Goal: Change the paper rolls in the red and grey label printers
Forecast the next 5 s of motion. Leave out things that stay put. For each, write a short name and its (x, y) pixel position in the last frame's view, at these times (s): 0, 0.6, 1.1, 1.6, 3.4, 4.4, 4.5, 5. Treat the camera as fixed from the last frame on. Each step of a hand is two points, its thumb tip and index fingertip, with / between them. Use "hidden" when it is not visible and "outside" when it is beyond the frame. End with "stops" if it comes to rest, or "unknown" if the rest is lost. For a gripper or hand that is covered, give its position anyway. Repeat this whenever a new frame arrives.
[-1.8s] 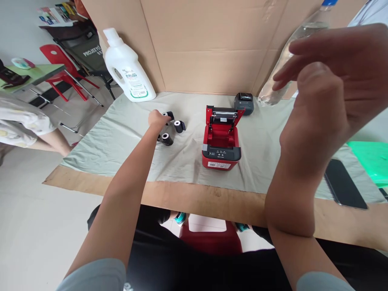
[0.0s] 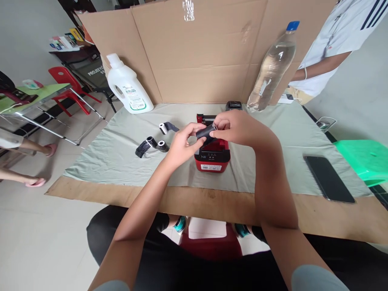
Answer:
red label printer: (212, 154) (213, 152) (214, 152) (213, 153) (210, 118) stops
grey label printer: (234, 107) (234, 107) (234, 107) (234, 107) (233, 109) (231, 155) stops
black paper roll: (206, 132) (212, 143) (215, 144) hidden hidden hidden hidden hidden
left hand: (205, 138)/(206, 127) (209, 144)/(214, 144) (214, 145)/(213, 149) (216, 140)/(214, 144) (198, 122)/(197, 118) (215, 162)/(221, 151) (214, 161)/(221, 151) (212, 160)/(221, 153)
right hand: (213, 134)/(218, 133) (222, 120)/(223, 118) (227, 114)/(226, 115) (222, 137)/(220, 131) (227, 114)/(241, 106) (220, 166)/(243, 150) stops

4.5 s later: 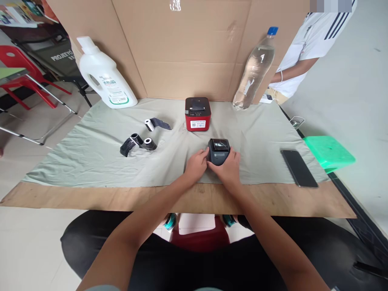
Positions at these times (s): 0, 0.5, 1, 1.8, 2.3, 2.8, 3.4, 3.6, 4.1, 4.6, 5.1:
left hand: (203, 157)/(209, 148) (201, 156)/(209, 149) (200, 154)/(209, 149) (203, 157)/(209, 150) (203, 154)/(208, 145) (201, 156)/(208, 148) (202, 153)/(205, 145) (209, 154)/(211, 146) (210, 152)/(213, 142) (217, 158)/(223, 157) (214, 156)/(220, 153)
right hand: (208, 162)/(229, 147) (207, 162)/(228, 147) (208, 159)/(228, 146) (226, 151)/(226, 148) (229, 153)/(229, 149) (229, 153)/(230, 149) (230, 153)/(228, 148) (232, 138)/(225, 136) (226, 146)/(223, 134) (226, 137)/(223, 134) (222, 141)/(221, 140)

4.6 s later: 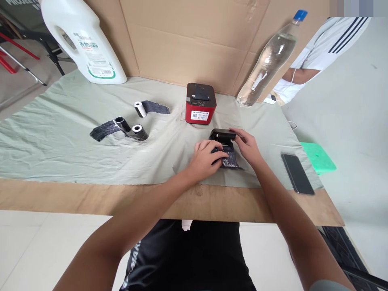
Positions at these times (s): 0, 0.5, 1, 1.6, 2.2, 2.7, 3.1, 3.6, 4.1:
black paper roll with streaked tail: (226, 148) (224, 141) (223, 140) (195, 122) (188, 124) (192, 123) (197, 136) (195, 135) (193, 134)
left hand: (220, 157)/(226, 156) (216, 155)/(224, 151) (211, 149)/(219, 145) (196, 128)/(195, 117) (192, 127)/(189, 118) (190, 133)/(193, 117) (200, 151)/(201, 119) (199, 146)/(198, 122) (198, 142)/(195, 117)
right hand: (232, 134)/(228, 130) (226, 138)/(224, 136) (225, 144)/(221, 140) (197, 123)/(199, 123) (192, 122)/(195, 120) (195, 120)/(194, 114) (199, 135)/(190, 127) (202, 135)/(199, 123) (195, 126)/(198, 120)

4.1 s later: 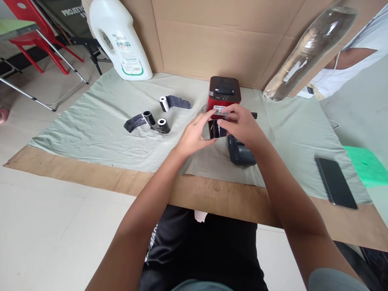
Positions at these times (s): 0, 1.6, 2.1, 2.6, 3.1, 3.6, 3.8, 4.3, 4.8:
grey label printer: (242, 150) (242, 150) (242, 150) (242, 150) (250, 148) stops
black paper roll: (163, 125) (163, 125) (170, 134) (195, 111) (250, 129) (242, 137) (242, 138) hidden hidden
black paper roll with streaked tail: (214, 129) (166, 119) (174, 115) stops
right hand: (218, 122)/(221, 115) (161, 126)/(162, 127) (169, 138)/(167, 132) (199, 116)/(189, 110) (250, 137)/(245, 129) (247, 139)/(240, 135) (244, 139)/(241, 136) (252, 129)/(253, 128) (255, 141)/(248, 133)

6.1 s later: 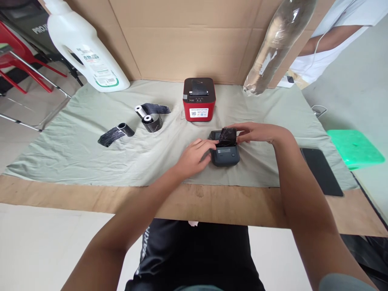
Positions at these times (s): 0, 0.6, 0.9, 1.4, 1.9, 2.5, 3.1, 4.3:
red label printer: (199, 100) (199, 100) (199, 100) (199, 100) (199, 100) (199, 100) (199, 100) (206, 138)
grey label printer: (224, 150) (225, 149) (222, 148) (212, 145) (210, 145) (222, 134) (233, 100) (234, 105)
left hand: (208, 154)/(216, 152) (211, 155)/(215, 145) (222, 171)/(215, 130) (209, 166)/(204, 122) (207, 166)/(204, 125) (215, 164)/(205, 127) (208, 168)/(212, 146) (188, 158)/(185, 131)
right hand: (236, 141)/(222, 132) (234, 141)/(227, 129) (234, 140)/(228, 128) (221, 147)/(218, 129) (209, 158)/(221, 128) (211, 145)/(240, 118) (224, 105)/(249, 81) (204, 155)/(221, 125)

